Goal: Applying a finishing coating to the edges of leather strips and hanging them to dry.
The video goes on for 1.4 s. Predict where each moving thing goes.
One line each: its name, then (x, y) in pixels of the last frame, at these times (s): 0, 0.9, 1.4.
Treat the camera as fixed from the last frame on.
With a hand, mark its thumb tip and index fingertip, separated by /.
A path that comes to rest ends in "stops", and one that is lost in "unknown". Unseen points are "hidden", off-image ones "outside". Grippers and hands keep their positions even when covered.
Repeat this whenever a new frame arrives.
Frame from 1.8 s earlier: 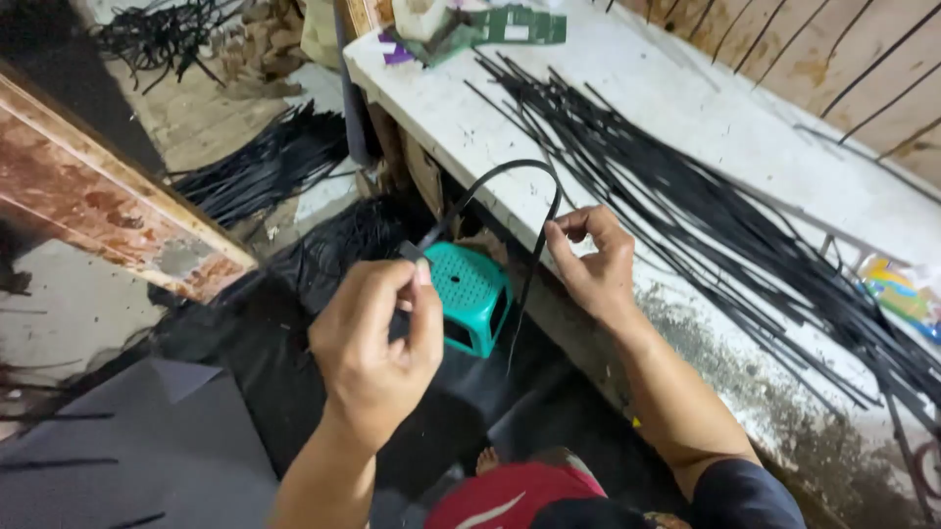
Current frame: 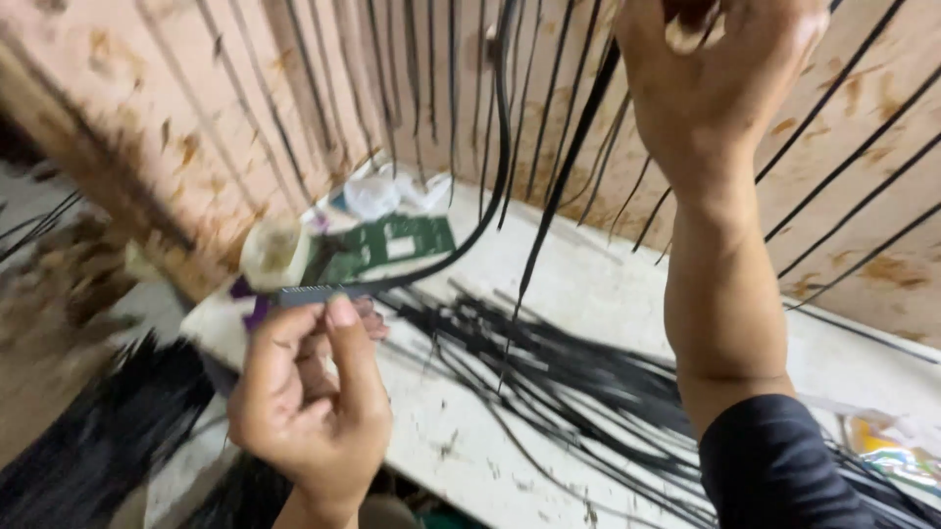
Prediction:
black leather strip: (504, 73) outside outside

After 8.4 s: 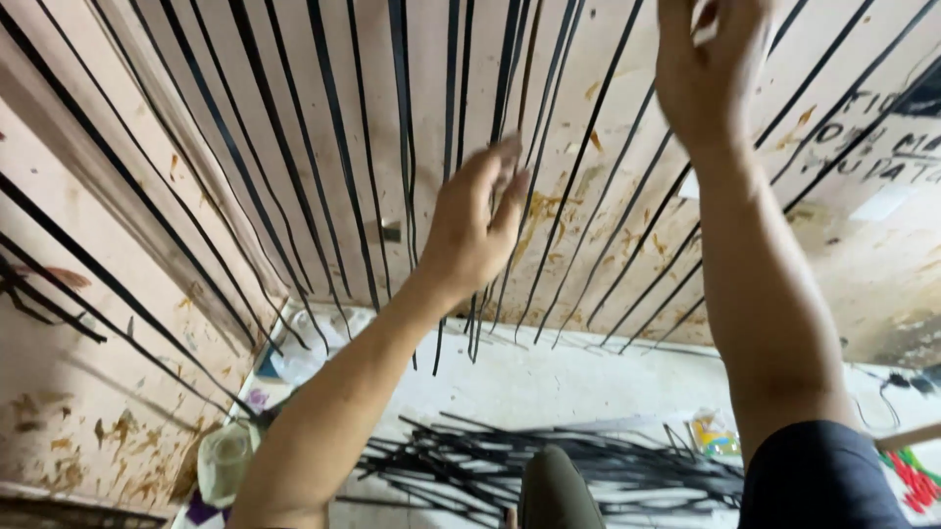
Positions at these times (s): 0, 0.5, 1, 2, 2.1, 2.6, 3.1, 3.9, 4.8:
left hand: (524, 180)/(517, 134) (524, 403)/(529, 395) (529, 476)/(530, 476) outside outside outside outside outside outside
right hand: (669, 17)/outside (581, 334)/(574, 314) (551, 438)/(544, 429) (541, 504)/(540, 497) (548, 503)/(547, 499) outside outside outside outside

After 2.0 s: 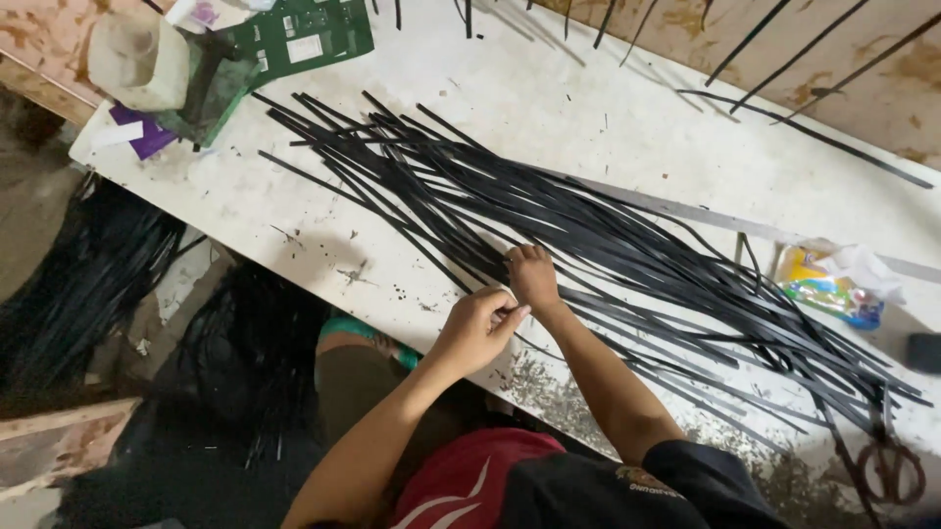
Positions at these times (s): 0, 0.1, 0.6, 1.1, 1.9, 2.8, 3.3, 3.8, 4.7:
black leather strip: hidden hidden (586, 327) (667, 390) (819, 493) outside outside outside outside
left hand: (525, 313)/(516, 317) (533, 323)/(525, 326) (581, 336)/(589, 310) (616, 382)/(628, 369) (771, 469)/(798, 453) outside (914, 435)/outside (939, 443)/outside outside
right hand: (508, 264)/(510, 256) (514, 264)/(516, 260) (590, 326)/(588, 320) (738, 413)/(739, 403) outside outside outside outside outside

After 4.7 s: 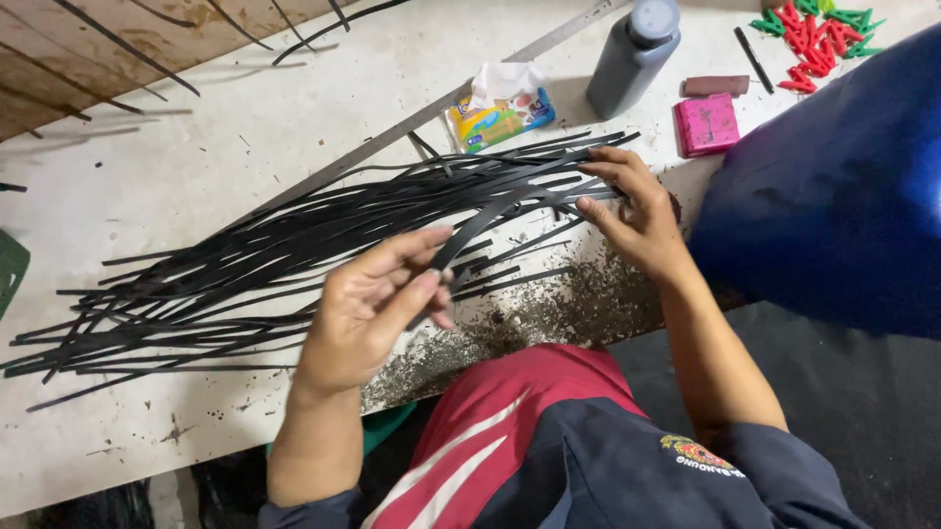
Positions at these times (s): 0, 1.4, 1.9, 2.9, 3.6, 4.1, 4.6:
black leather strip: (478, 223) (452, 136) (450, 157) (486, 145) (494, 141) (520, 137) (538, 145)
scissors with red-brown handles: (626, 191) (626, 191) (626, 191) (626, 191) (632, 187) (602, 305) (590, 321)
left hand: (431, 285)/(445, 235) (470, 155)/(481, 154) (478, 189)/(481, 188) (525, 243)/(526, 219) (525, 239)/(499, 167) (542, 246)/(543, 185) (554, 254)/(557, 190)
right hand: (578, 199)/(579, 176) (529, 309)/(520, 300) (532, 298)/(524, 296) (589, 231)/(582, 226) (645, 224)/(645, 191) (604, 338)/(570, 305) (585, 356)/(551, 306)

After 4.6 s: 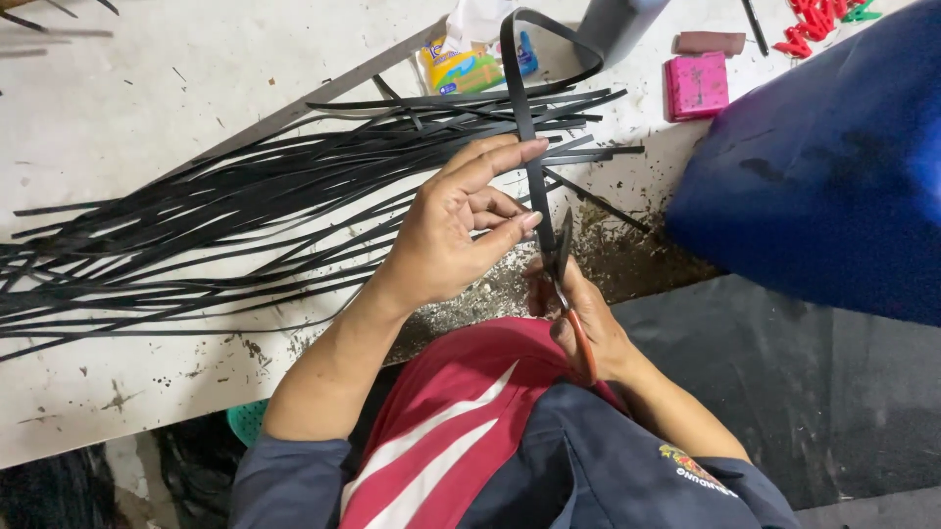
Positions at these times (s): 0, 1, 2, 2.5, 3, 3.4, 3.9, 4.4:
black leather strip: (516, 88) (517, 88) (523, 99) (532, 90) (523, 96) (531, 99) (537, 109) (542, 108)
scissors with red-brown handles: (563, 291) (570, 274) (583, 271) (595, 267) (577, 261) (585, 259) (579, 273) (581, 266)
left hand: (528, 218)/(536, 144) (528, 217)/(537, 144) (532, 239)/(544, 160) (533, 229)/(542, 154) (529, 233)/(534, 158) (534, 238)/(539, 160) (532, 244)/(545, 165) (537, 244)/(548, 160)
right hand: (556, 329)/(523, 273) (551, 320)/(528, 276) (544, 316)/(534, 279) (547, 316)/(533, 273) (537, 314)/(532, 275) (549, 314)/(533, 288) (555, 322)/(532, 273) (553, 309)/(542, 285)

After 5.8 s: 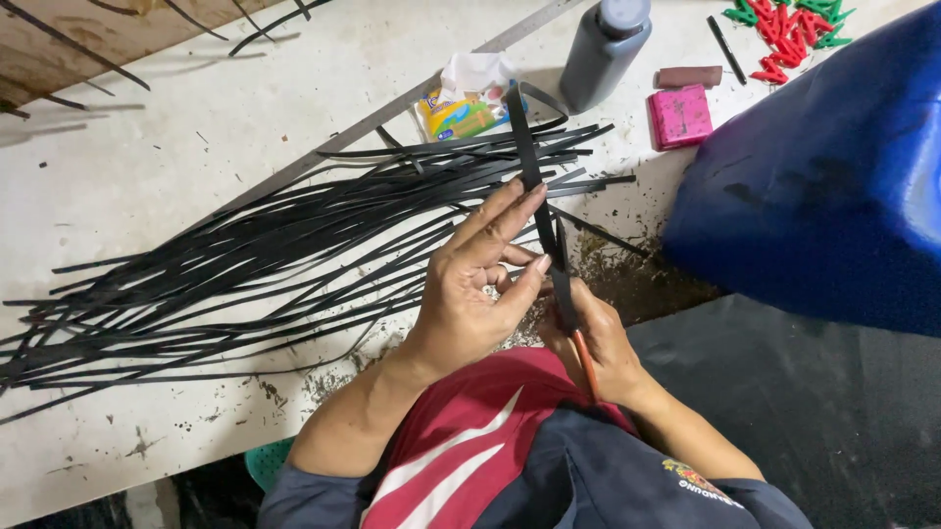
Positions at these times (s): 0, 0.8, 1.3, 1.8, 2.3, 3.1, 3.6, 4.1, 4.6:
black leather strip: (525, 147) (522, 159) (521, 160) (538, 152) (537, 159) stops
scissors with red-brown handles: (570, 306) (569, 311) (567, 308) (571, 312) (572, 310) (568, 288) (567, 283) stops
left hand: (535, 267)/(540, 197) (530, 286)/(532, 213) (530, 284)/(530, 207) (535, 261)/(542, 195) (536, 271)/(545, 204) (544, 281)/(549, 220) (539, 262)/(542, 191) (544, 275)/(547, 204) (541, 264)/(541, 191)
right hand: (541, 322)/(538, 302) (539, 326)/(541, 311) (538, 314)/(536, 313) (540, 318)/(535, 301) (541, 314)/(536, 298) (543, 303)/(539, 300) stops

